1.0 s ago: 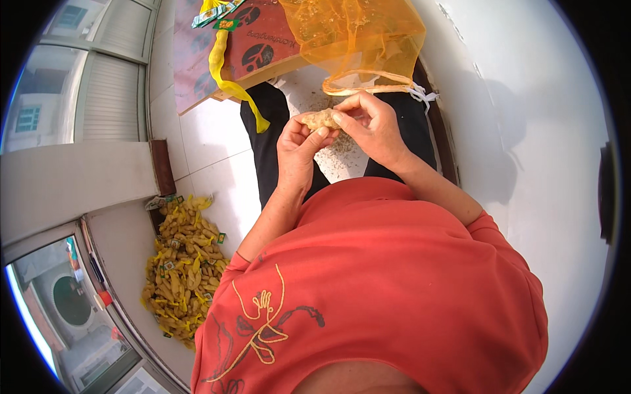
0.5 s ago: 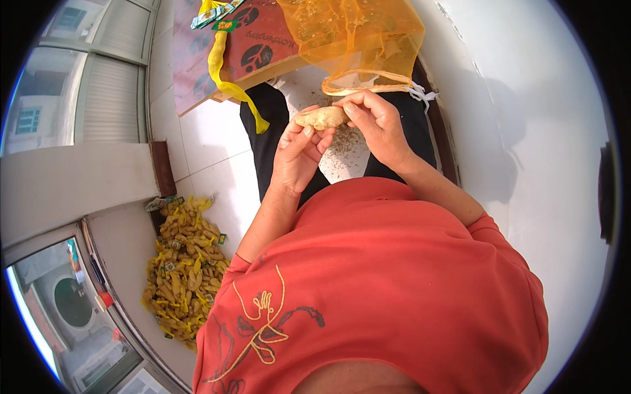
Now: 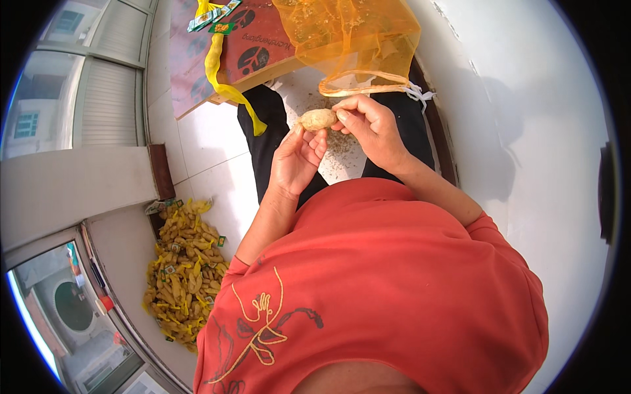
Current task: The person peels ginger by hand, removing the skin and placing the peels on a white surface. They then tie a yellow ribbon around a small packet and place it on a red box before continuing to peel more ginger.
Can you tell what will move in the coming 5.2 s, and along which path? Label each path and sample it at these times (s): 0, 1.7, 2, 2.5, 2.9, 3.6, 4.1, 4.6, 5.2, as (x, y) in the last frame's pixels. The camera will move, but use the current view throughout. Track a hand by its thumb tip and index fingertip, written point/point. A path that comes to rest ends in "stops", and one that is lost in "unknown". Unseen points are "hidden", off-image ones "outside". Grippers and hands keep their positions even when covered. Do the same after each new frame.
left hand: (295, 125)/(311, 118) (313, 128)/(309, 106) (309, 130)/(307, 107) (309, 131)/(309, 107) (310, 131)/(309, 108) (313, 130)/(311, 111) (309, 132)/(314, 113) (315, 129)/(315, 125) (311, 128)/(313, 131)
right hand: (342, 114)/(337, 111) (339, 114)/(331, 110) (340, 116)/(333, 110) (339, 122)/(333, 109) (339, 124)/(334, 111) (340, 119)/(334, 110) (341, 121)/(334, 112) (342, 123)/(341, 105) (338, 128)/(337, 112)

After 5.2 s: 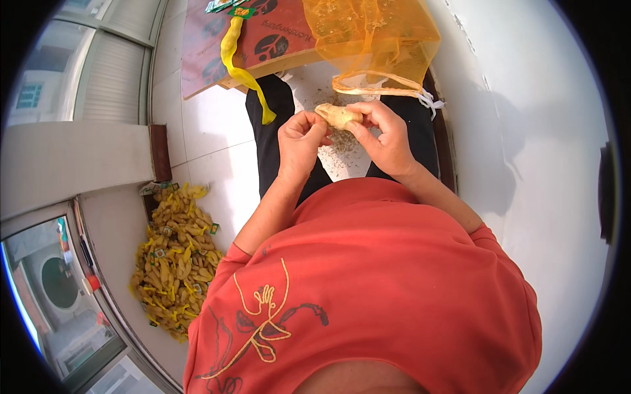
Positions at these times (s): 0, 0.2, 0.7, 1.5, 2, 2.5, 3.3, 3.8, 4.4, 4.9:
left hand: (324, 122)/(326, 125) (327, 123)/(329, 127) (332, 119)/(334, 118) (318, 117)/(325, 116) (318, 119)/(325, 118) (316, 120)/(316, 115) (311, 118)/(316, 119) (316, 117)/(319, 117) (321, 118)/(326, 120) (315, 118)/(322, 120)
right hand: (353, 125)/(353, 109) (362, 113)/(356, 104) (363, 113)/(356, 103) (358, 120)/(353, 109) (359, 120)/(354, 109) (358, 122)/(354, 112) (360, 121)/(355, 110) (361, 119)/(355, 110) (358, 127)/(358, 112) (355, 131)/(355, 115)

